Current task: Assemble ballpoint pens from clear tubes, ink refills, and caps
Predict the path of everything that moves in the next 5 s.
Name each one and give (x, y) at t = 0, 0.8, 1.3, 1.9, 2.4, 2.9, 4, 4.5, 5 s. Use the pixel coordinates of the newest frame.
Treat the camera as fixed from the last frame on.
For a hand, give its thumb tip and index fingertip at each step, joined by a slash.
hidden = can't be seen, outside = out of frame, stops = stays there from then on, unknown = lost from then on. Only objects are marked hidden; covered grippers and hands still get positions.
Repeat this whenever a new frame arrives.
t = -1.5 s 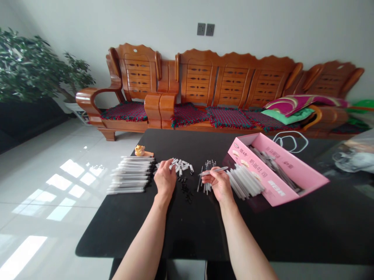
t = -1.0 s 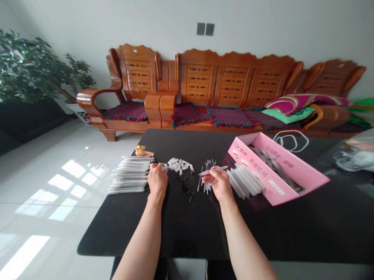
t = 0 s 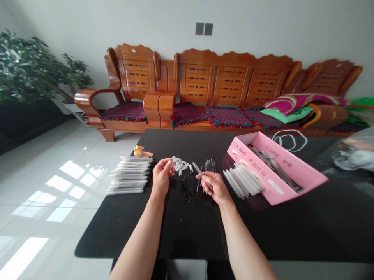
translucent pen barrel: (202, 175) (193, 176) (194, 176) (161, 161) (137, 161) hidden hidden hidden hidden
small white pen cap: (172, 163) (183, 168) (187, 170) hidden hidden hidden hidden hidden hidden
thin ink refill: hidden hidden hidden hidden hidden hidden (199, 179) (199, 174) (195, 166)
left hand: (173, 161)/(173, 161) (184, 165)/(183, 165) (187, 165)/(187, 165) (146, 157)/(143, 156) (124, 154)/(123, 157) (157, 157)/(158, 154) (195, 179)/(195, 180) (193, 183)/(193, 183) (188, 173)/(190, 174)
right hand: (203, 176)/(197, 177) (197, 179)/(192, 178) (198, 176)/(194, 182) (205, 172)/(198, 171) (204, 173)/(198, 173) (202, 174)/(198, 176) (221, 168)/(221, 171) (215, 168)/(215, 171) (218, 168)/(219, 165)

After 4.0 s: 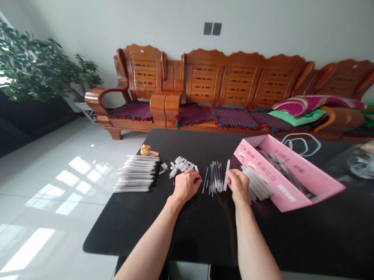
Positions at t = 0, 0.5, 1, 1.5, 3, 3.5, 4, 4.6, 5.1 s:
translucent pen barrel: (227, 175) (221, 175) (226, 169) (235, 169) (219, 172) (225, 171) (222, 172) stops
thin ink refill: (205, 180) (205, 176) (202, 167) (207, 169) (209, 177) hidden hidden hidden hidden
left hand: (201, 181)/(201, 181) (199, 185)/(198, 185) (194, 175)/(196, 175) (193, 172)/(195, 172) (202, 174)/(203, 167) (197, 172)/(200, 167) (199, 175)/(197, 174) (193, 172)/(194, 167) (200, 171)/(198, 171)
right hand: (228, 171)/(228, 173) (222, 170)/(221, 173) (225, 170)/(226, 167) (234, 169)/(235, 168) (223, 172)/(223, 169) (226, 171)/(226, 168) (223, 172)/(222, 169) stops

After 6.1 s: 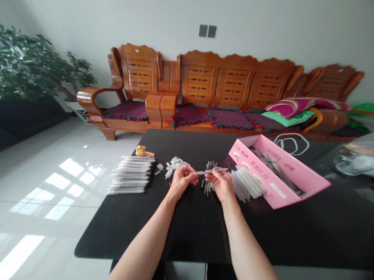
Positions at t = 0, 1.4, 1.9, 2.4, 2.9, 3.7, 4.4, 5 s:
left hand: (199, 173)/(195, 174) (191, 183)/(194, 184) (195, 177)/(193, 175) (197, 178)/(195, 176) (197, 178)/(196, 177) (198, 177)/(196, 175) stops

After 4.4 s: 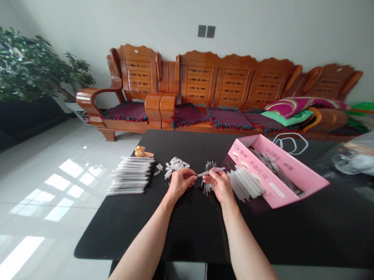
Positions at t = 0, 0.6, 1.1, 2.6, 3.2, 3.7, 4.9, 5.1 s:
left hand: (198, 176)/(196, 176) (197, 174)/(195, 177) (197, 174)/(195, 176) (197, 174)/(196, 178) (198, 176)/(196, 179) (198, 178)/(196, 180) (172, 164)/(173, 163) (182, 170)/(183, 170)
right hand: (211, 172)/(212, 170) (211, 171)/(212, 170) (211, 172)/(212, 170) (211, 171)/(212, 170) (211, 172)/(212, 170) (211, 171)/(212, 170) (213, 172)/(215, 159) (212, 173)/(209, 167)

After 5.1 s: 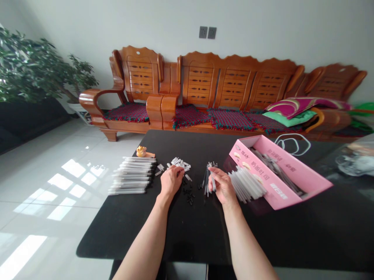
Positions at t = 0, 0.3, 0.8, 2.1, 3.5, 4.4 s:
translucent pen barrel: (213, 178) (213, 178) (214, 181) (210, 175) (208, 176) (173, 162)
small white pen cap: hidden hidden (181, 171) (196, 174) hidden hidden
left hand: (183, 171)/(184, 170) (185, 174)/(183, 173) (182, 173)/(180, 174) (198, 175)/(198, 175) (203, 177)/(205, 175) (163, 159)/(164, 161)

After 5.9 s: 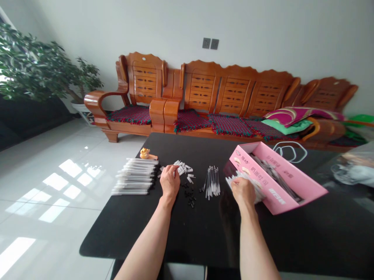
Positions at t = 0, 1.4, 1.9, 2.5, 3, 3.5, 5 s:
translucent pen barrel: hidden hidden (225, 177) (227, 176) (232, 173) (230, 173) (222, 175)
thin ink refill: hidden (205, 182) (203, 178) (198, 165) (203, 172) (204, 175) hidden
left hand: (176, 169)/(180, 167) (206, 191)/(204, 188) (201, 183)/(199, 186) (191, 173)/(193, 173) (191, 175)/(193, 174) (192, 177)/(194, 177) (202, 180)/(203, 179)

